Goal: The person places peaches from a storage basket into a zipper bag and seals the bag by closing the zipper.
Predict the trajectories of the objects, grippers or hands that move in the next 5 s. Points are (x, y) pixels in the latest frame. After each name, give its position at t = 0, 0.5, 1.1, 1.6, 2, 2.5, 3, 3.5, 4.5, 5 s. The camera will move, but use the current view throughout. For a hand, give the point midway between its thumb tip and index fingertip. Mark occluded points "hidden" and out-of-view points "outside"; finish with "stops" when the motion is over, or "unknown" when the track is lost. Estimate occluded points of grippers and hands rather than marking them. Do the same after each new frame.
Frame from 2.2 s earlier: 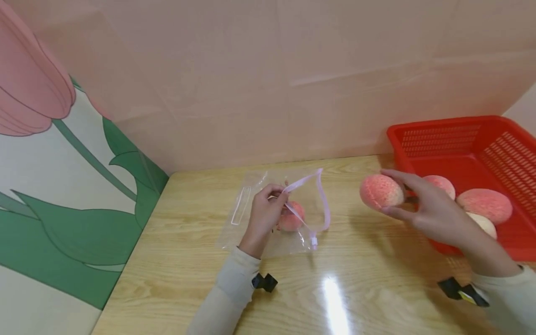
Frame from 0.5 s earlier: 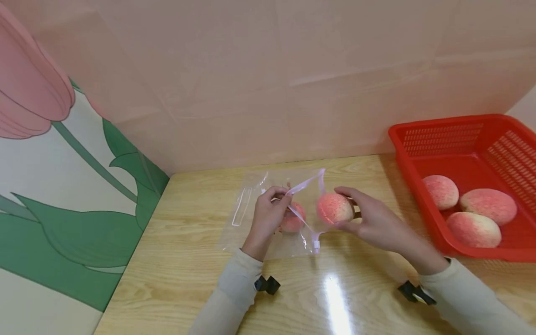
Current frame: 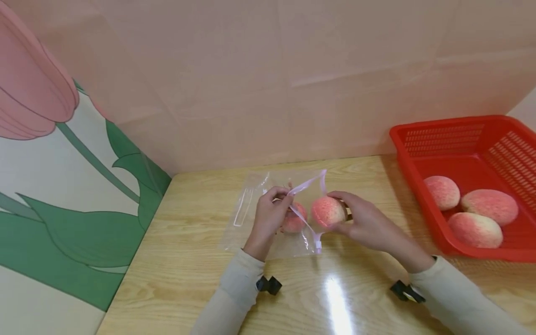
clear zipper bag with pink zipper: (278, 213) (279, 214) (278, 214) (276, 214) (274, 215) (272, 215) (270, 215) stops
pink and cream peach: (293, 218) (293, 218) (294, 220) (291, 224) (288, 225) (286, 225) (284, 227) (281, 229) (261, 226) (251, 225)
pink and cream peach: (328, 211) (325, 211) (323, 214) (318, 216) (315, 221) (310, 218) (308, 218) (305, 222) (297, 225) (291, 226)
right hand: (338, 213) (335, 210) (333, 213) (329, 216) (327, 218) (324, 217) (321, 219) (320, 222) stops

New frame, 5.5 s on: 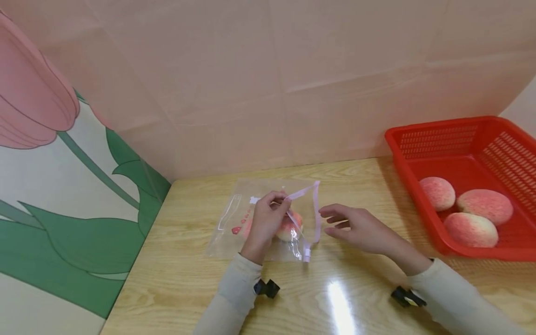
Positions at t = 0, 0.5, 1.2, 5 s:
right hand: (333, 222) (360, 217) (411, 209) unknown

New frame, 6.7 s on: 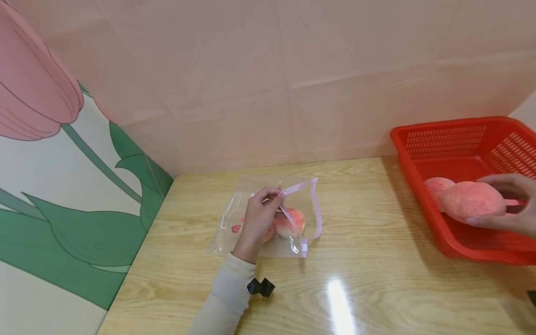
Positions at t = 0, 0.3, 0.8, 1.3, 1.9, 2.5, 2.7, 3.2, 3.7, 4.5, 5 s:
pink and cream oval peach: (472, 202) (470, 200) (468, 202) (466, 199) (450, 189) (425, 188) (414, 188) (383, 199) (362, 205) (341, 212) (328, 217)
right hand: (486, 196) (486, 195) (474, 194) (473, 192) (455, 185) (427, 186) (416, 188) (388, 198) (367, 205) (345, 213) (333, 217)

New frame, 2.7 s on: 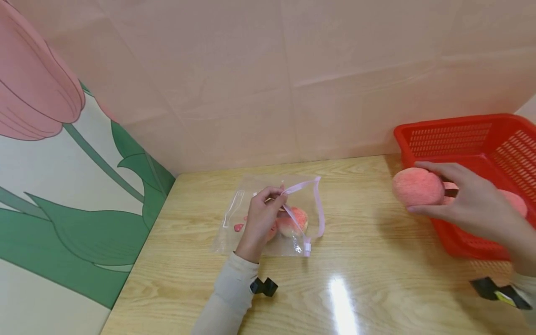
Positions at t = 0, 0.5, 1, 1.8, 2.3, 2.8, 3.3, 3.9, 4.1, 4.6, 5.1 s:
pink and cream peach: (271, 230) (271, 230) (271, 230) hidden hidden hidden (249, 224) stops
pink and cream oval peach: (418, 187) (386, 198) (365, 204) (344, 211) (331, 217) (323, 214) (317, 218) (316, 215) (313, 219) (310, 226) (305, 224)
right hand: (421, 187) (392, 197) (370, 204) (349, 212) (336, 216) (331, 214) (325, 220) (325, 215) (323, 218) (322, 225) (324, 220)

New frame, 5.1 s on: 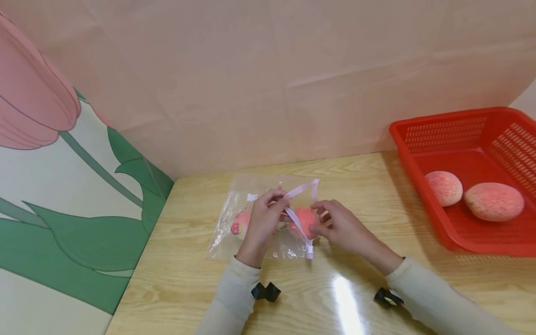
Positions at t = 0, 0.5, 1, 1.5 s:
pink and cream oval peach: (302, 223) (294, 224) (293, 222) (289, 227)
right hand: (321, 219) (315, 218) (313, 218) (310, 220)

